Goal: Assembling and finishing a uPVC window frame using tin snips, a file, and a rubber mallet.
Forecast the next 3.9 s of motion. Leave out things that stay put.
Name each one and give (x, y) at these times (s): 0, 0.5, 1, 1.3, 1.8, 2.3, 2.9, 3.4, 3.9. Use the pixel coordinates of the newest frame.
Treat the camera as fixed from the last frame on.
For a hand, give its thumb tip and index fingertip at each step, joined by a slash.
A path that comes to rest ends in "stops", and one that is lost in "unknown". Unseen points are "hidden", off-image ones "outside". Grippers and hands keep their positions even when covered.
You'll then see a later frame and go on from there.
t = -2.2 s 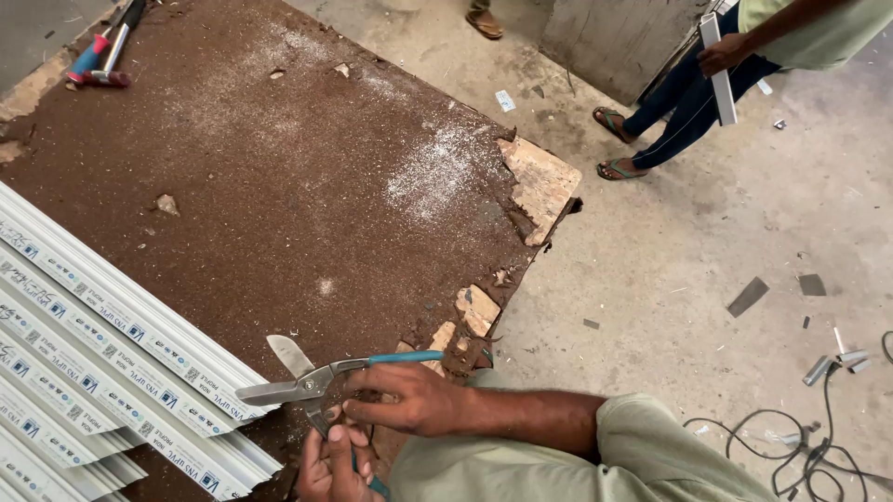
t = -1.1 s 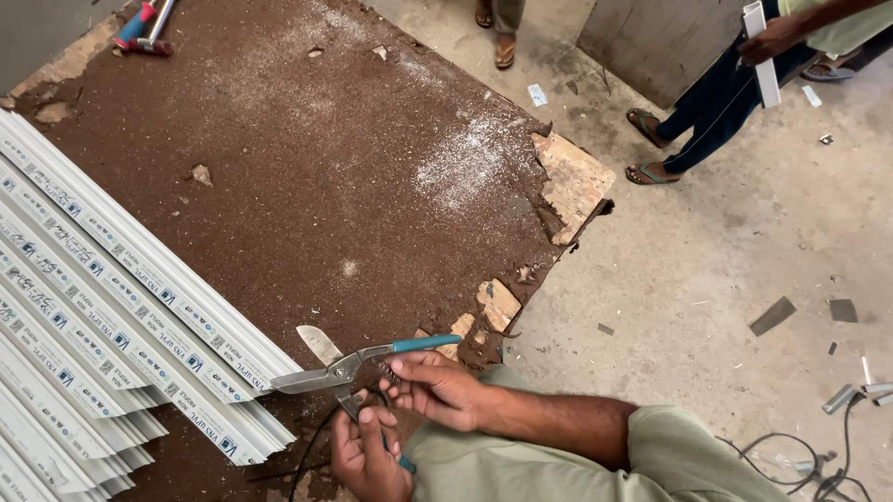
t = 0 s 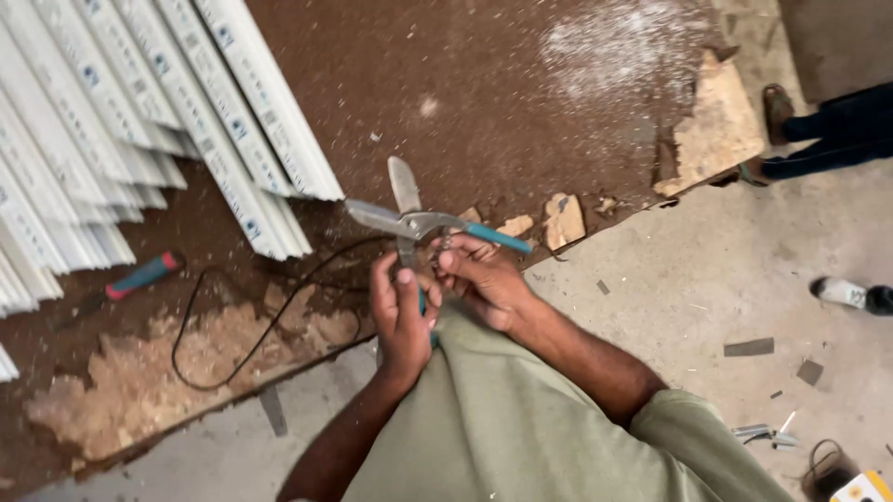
right hand: (442, 264)/(433, 254) (430, 271)/(423, 264) (442, 256)/(439, 243) (441, 263)/(436, 252) (435, 267)/(433, 263) (442, 260)/(438, 250) (438, 265)/(437, 259) (476, 225)/(478, 226) (452, 257)/(445, 245)

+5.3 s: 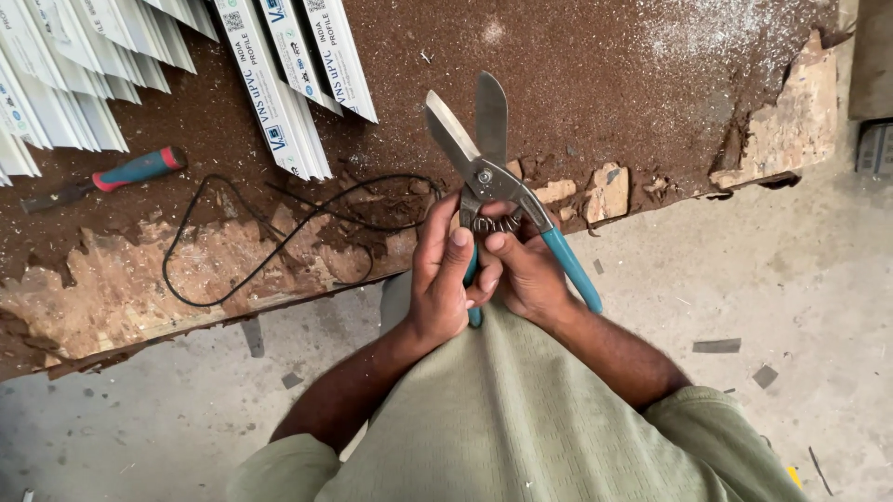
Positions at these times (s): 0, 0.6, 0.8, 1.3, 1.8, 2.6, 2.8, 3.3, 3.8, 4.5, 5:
tin snips with teal handles: (486, 179) (492, 180) (490, 182) (491, 178) (492, 172) (457, 156) (412, 174) (458, 172) (484, 177) (470, 176) (479, 181)
left hand: (456, 229)/(480, 191) (458, 234)/(480, 193) (457, 236)/(477, 193) (458, 236)/(471, 191) (455, 227)/(476, 187) (458, 222)/(468, 197) (441, 226)/(437, 204) (438, 212)/(447, 218) (461, 219)/(478, 226) (448, 219)/(470, 240) (455, 219)/(489, 236)
right hand: (494, 237)/(491, 214) (541, 270)/(576, 234) (571, 246)/(605, 209) (543, 241)/(536, 213) (555, 222)/(552, 192) (514, 254)/(521, 219) (497, 246)/(534, 177) (516, 196)/(504, 178) (529, 205)/(523, 193) (492, 223)/(496, 209) (483, 240)/(490, 215)

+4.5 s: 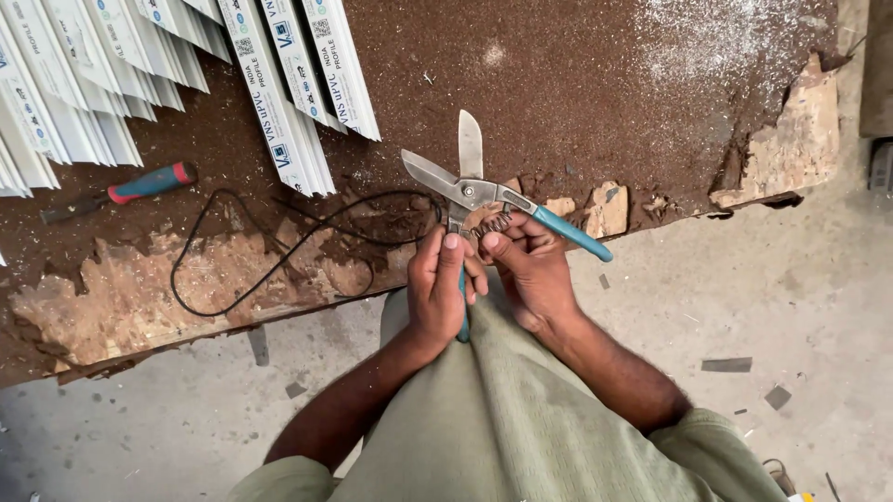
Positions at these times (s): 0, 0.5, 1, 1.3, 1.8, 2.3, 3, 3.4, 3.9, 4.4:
tin snips with teal handles: (470, 194) (479, 199) (491, 208) (491, 212) (508, 209) (511, 199) (485, 183) (497, 190) (509, 199) (515, 204)
left hand: (448, 235)/(470, 256) (454, 236)/(488, 252) (466, 253)/(483, 275) (475, 257)/(505, 253) (504, 297)/(517, 287) (512, 312)/(504, 308) (499, 287)/(487, 290) (492, 281)/(476, 279) (480, 261)/(452, 230) (487, 266)/(457, 231)
right hand: (492, 239)/(496, 225) (482, 256)/(490, 232) (493, 269)/(500, 244) (493, 269)/(499, 247) (508, 271)/(519, 253) (523, 265)/(538, 226) (569, 275)/(547, 235) (577, 288)/(559, 240) (590, 299)/(575, 248) (590, 304)/(576, 252)

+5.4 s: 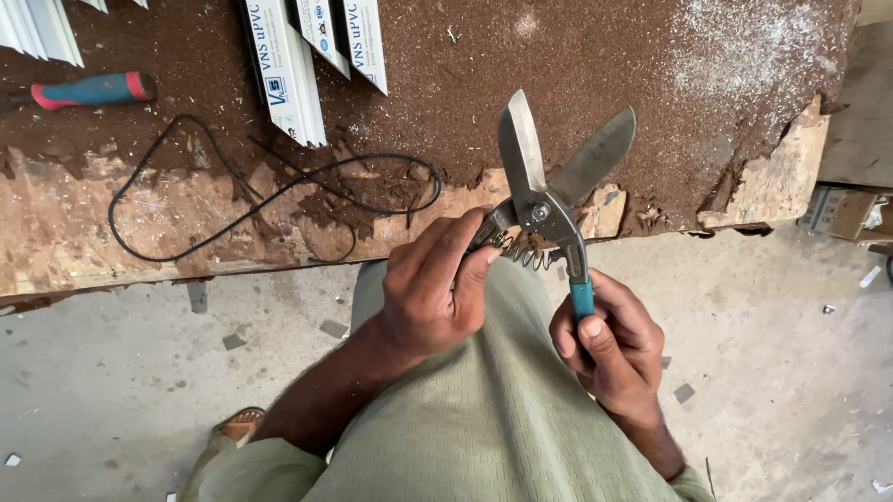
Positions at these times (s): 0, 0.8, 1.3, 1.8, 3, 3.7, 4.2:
tin snips with teal handles: (540, 213) (546, 214) (549, 221) (536, 217) (537, 205) (487, 125) (512, 129)
left hand: (490, 244)/(482, 208) (494, 251)/(493, 209) (490, 258)/(489, 219) (482, 258)/(486, 217) (458, 238)/(468, 247) (448, 201)/(467, 227) (466, 206)/(484, 232)
right hand: (592, 320)/(582, 265) (610, 316)/(591, 266) (631, 319)/(608, 269) (593, 302)/(559, 301) (632, 267)/(624, 252) (528, 238)/(526, 231) (531, 231)/(543, 173)

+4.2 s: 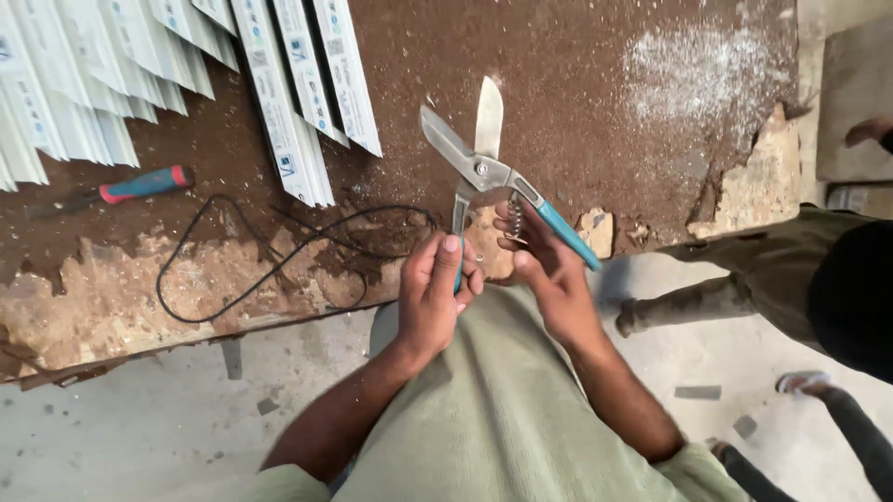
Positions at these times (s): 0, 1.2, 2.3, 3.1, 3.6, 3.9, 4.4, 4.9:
tin snips with teal handles: (483, 172) (485, 169) (473, 137) (465, 155) (465, 155) (465, 155) hidden hidden
flat file with red and blue handle: (109, 194) (109, 194) (109, 194) (109, 193) (547, 292) (817, 400) outside outside
left hand: (449, 240)/(469, 261) (460, 236)/(483, 258) (462, 190)/(467, 199) (189, 190)/(179, 167) (523, 311)/(532, 309) (756, 434)/(787, 439) outside outside
right hand: (510, 255)/(515, 205) (511, 212)/(512, 197) (522, 246)/(513, 233) (530, 306)/(527, 295) (606, 335)/(581, 337) (770, 365)/(745, 340) (886, 400)/(865, 386) outside

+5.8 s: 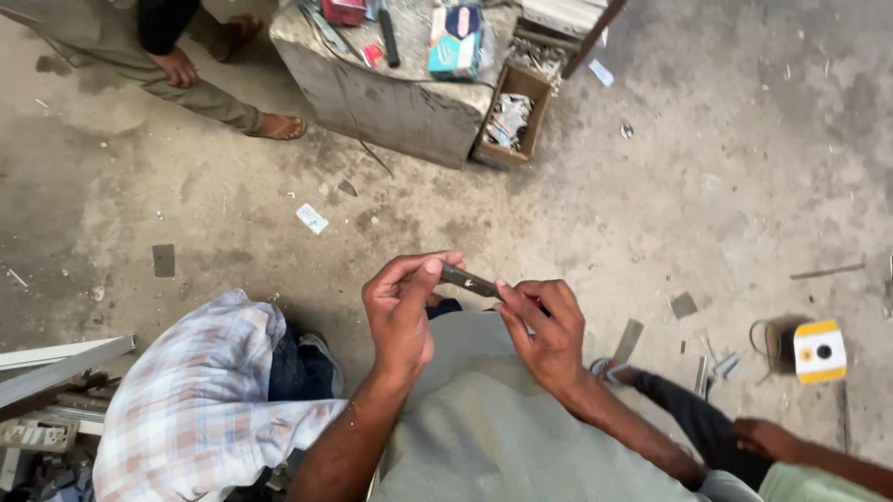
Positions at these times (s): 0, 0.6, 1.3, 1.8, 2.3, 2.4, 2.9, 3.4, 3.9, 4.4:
flat file with red and blue handle: (500, 291) (254, 188) (119, 80) outside outside outside outside outside outside outside
red-faced mallet with black grip: (385, 17) outside outside (215, 73) outside outside outside outside outside outside
left hand: (434, 264)/(443, 256) (182, 202)/(193, 206) (114, 96)/(130, 98) outside outside outside outside outside outside outside
right hand: (499, 307)/(500, 282) (371, 41)/(370, 34) outside/(415, 4) (215, 60)/(228, 57) outside outside outside outside outside outside

